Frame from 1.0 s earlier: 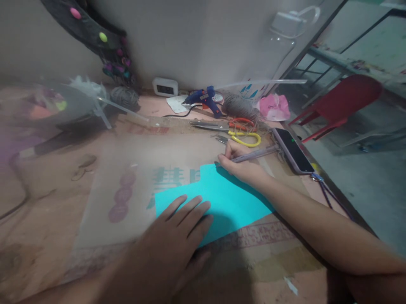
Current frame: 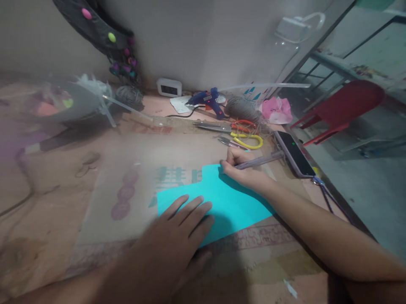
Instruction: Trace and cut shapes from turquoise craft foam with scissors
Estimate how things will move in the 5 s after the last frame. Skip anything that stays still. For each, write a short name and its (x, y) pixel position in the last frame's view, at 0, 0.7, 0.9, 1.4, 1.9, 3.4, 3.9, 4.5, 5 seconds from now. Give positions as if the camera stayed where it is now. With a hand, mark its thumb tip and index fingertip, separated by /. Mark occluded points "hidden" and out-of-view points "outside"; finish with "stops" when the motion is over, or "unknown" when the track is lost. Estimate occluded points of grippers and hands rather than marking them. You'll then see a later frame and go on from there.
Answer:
purple-grey mechanical pencil: (254, 163) (257, 160) (252, 165) (254, 163) (253, 164) (254, 162) (256, 163) (276, 155) (268, 165)
turquoise craft foam sheet: (216, 207) (210, 210) (210, 210) (210, 210) (210, 210) (210, 210) (210, 210) (209, 210) (206, 212)
left hand: (212, 250)/(215, 223) (210, 238)/(209, 222) (212, 241)/(215, 220) (208, 241)/(214, 219) (209, 240)/(214, 219) (211, 240)/(214, 219) (208, 240)/(214, 218) stops
right hand: (222, 164)/(235, 168) (220, 160)/(232, 163) (218, 163)/(232, 165) (223, 161)/(235, 166) (223, 161)/(234, 166) (223, 160)/(235, 165) (227, 162)/(238, 167) (238, 146)/(247, 154) (229, 162)/(243, 165)

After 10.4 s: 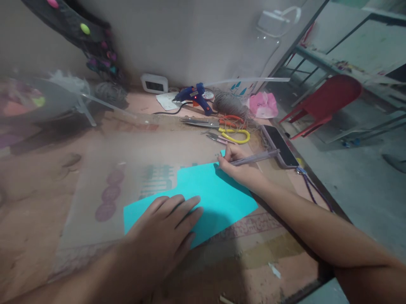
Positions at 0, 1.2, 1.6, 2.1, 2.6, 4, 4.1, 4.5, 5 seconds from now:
purple-grey mechanical pencil: (249, 159) (251, 158) (247, 161) (251, 157) (251, 158) (257, 158) (258, 157) (258, 159) (255, 159)
left hand: (199, 231)/(203, 216) (198, 230)/(203, 215) (198, 230)/(203, 215) (198, 230)/(203, 215) (197, 230)/(202, 215) (237, 205)/(236, 187) stops
right hand: (217, 158)/(229, 163) (219, 160)/(231, 164) (218, 162)/(230, 165) (221, 157)/(232, 162) (222, 159)/(233, 163) (224, 157)/(236, 162) (224, 157)/(235, 161) (222, 157)/(231, 159) (226, 157)/(235, 162)

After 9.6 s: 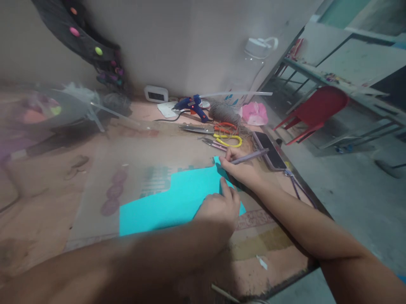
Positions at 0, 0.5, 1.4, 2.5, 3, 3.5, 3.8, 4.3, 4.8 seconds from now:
purple-grey mechanical pencil: (246, 158) (244, 159) (242, 160) (255, 150) (259, 150) (252, 160) (250, 168) (235, 178) (242, 177)
small grey eraser: (81, 161) (81, 161) (81, 161) (81, 161) hidden hidden hidden (221, 167) (217, 173)
right hand: (219, 158)/(229, 163) (220, 158)/(229, 163) (218, 159)/(227, 165) (227, 145)/(234, 154) (228, 143)/(233, 156) (232, 148)/(217, 151) (228, 167)/(228, 166) (222, 170)/(221, 170) (214, 171)/(217, 172)

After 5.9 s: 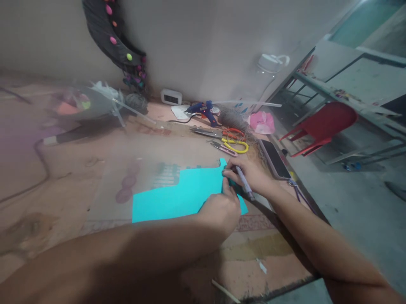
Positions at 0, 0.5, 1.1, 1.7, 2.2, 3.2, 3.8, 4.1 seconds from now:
purple-grey mechanical pencil: (244, 182) (235, 177) (241, 178) (224, 166) (257, 156) (251, 162) (249, 162) (247, 163)
small grey eraser: (225, 173) (221, 165) (225, 169) (205, 157) (199, 151) stops
right hand: (222, 169)/(225, 171) (225, 166)/(226, 169) (225, 168)/(227, 169) (207, 155)/(207, 152) (242, 143)/(226, 146) (223, 160)/(232, 166) stops

